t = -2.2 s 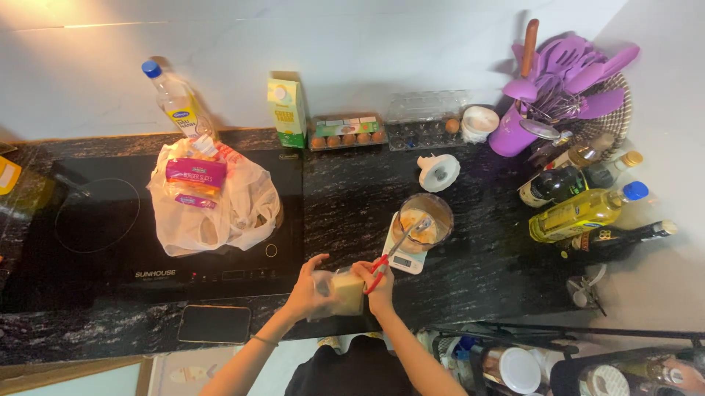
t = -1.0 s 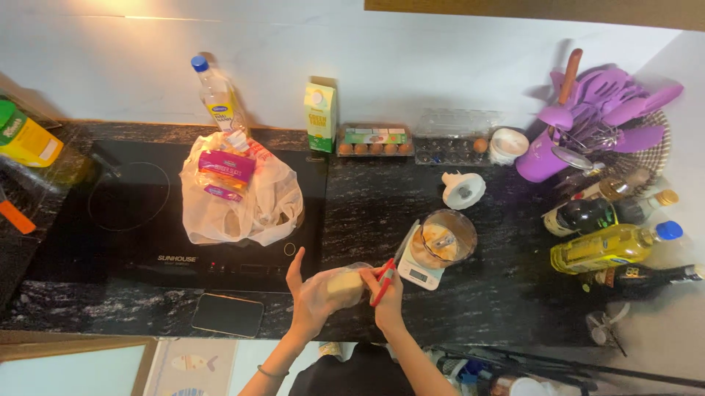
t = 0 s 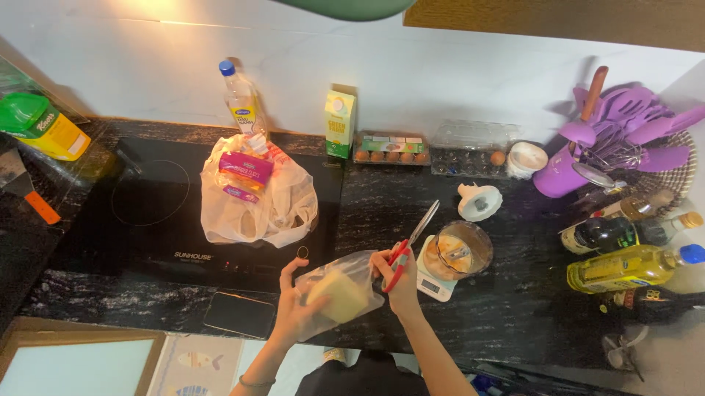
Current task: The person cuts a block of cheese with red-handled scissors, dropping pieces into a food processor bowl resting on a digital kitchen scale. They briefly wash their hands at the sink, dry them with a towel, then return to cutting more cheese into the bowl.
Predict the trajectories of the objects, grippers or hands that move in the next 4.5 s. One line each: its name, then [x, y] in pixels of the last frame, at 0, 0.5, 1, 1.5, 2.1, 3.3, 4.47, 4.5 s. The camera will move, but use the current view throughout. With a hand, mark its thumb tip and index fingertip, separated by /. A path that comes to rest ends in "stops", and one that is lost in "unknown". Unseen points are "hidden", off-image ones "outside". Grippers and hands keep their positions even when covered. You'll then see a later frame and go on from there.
red-handled scissors: [408, 244] [414, 242] [400, 266] [396, 295] [381, 297] [377, 291] [373, 283] [373, 284]
block of pale yellow cheese: [337, 297] [297, 276] [303, 254] [350, 253] [347, 245] [351, 240] [355, 255] [355, 256]
clear plastic cheese wrapper: [339, 290] [351, 278] [368, 266] stops
left hand: [329, 303]/[327, 291] [279, 282]/[291, 280] [292, 260]/[298, 250] [346, 256]/[345, 237] [337, 236]/[339, 230] [346, 229]/[346, 230] [353, 244]/[352, 246] [352, 244]/[352, 246]
right hand: [377, 256]/[390, 258] [395, 250]/[404, 253] [389, 277]/[411, 277] [387, 310]/[393, 302] [371, 309]/[376, 299] [366, 296]/[377, 311] [364, 280]/[367, 304] [363, 281]/[368, 305]

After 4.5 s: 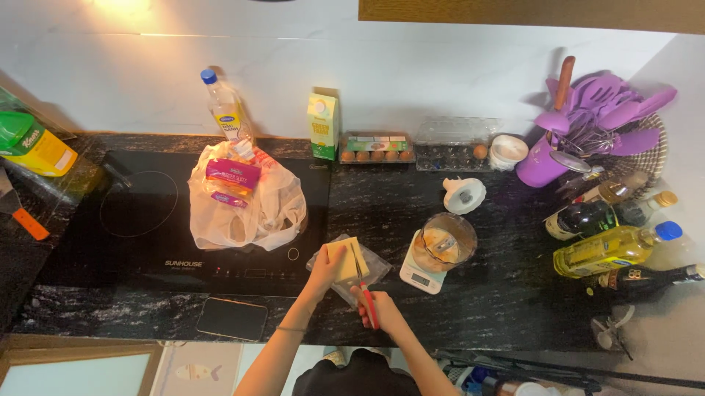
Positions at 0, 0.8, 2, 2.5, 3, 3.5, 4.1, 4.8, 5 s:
red-handled scissors: [363, 287] [366, 293] [367, 296] [388, 302] [421, 315] [443, 293] [433, 292] [438, 285] [439, 283]
block of pale yellow cheese: [345, 260] [338, 271] [320, 287] [342, 266] [357, 287] stops
narrow strip of cheese: hidden [363, 260] [360, 263] [380, 255] [383, 232] [420, 244] stops
left hand: [342, 248]/[342, 249] [337, 254]/[345, 258] [326, 270]/[331, 280] [350, 259]/[339, 243] [386, 226]/[392, 225] [429, 244]/[426, 236] [422, 239]/[418, 234] [426, 240]/[421, 238] [426, 238]/[423, 242]
right hand: [354, 286]/[360, 309] [359, 292]/[370, 317] [370, 287]/[366, 320] [382, 306]/[388, 325] [406, 319]/[416, 331] [429, 297]/[439, 314] [426, 289]/[421, 316] [440, 278]/[425, 307] [444, 278]/[427, 304]

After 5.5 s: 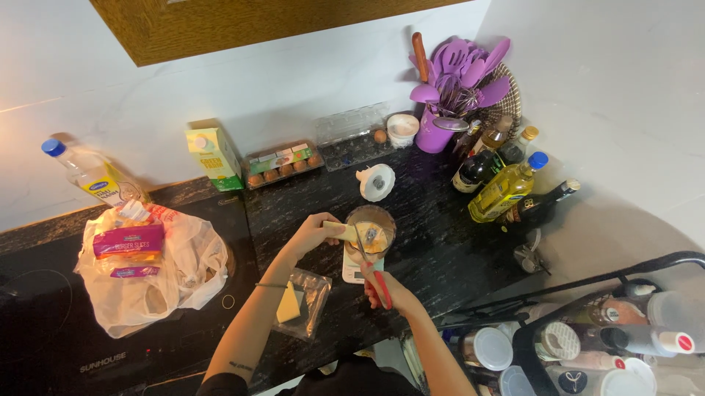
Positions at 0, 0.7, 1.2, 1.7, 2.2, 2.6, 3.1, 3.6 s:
red-handled scissors: [367, 265] [368, 260] [372, 262] [369, 258] [373, 260] [371, 258] [368, 253] [380, 253]
narrow strip of cheese: [339, 231] [343, 225] [346, 225] [344, 225] [344, 221] [345, 222] [348, 219] [356, 212]
left hand: [342, 225]/[340, 226] [347, 222]/[342, 224] [348, 222]/[347, 224] [349, 223]/[346, 223] [346, 219]/[349, 219] [349, 219]/[349, 220] [351, 214]/[348, 218] [359, 211]/[354, 210]

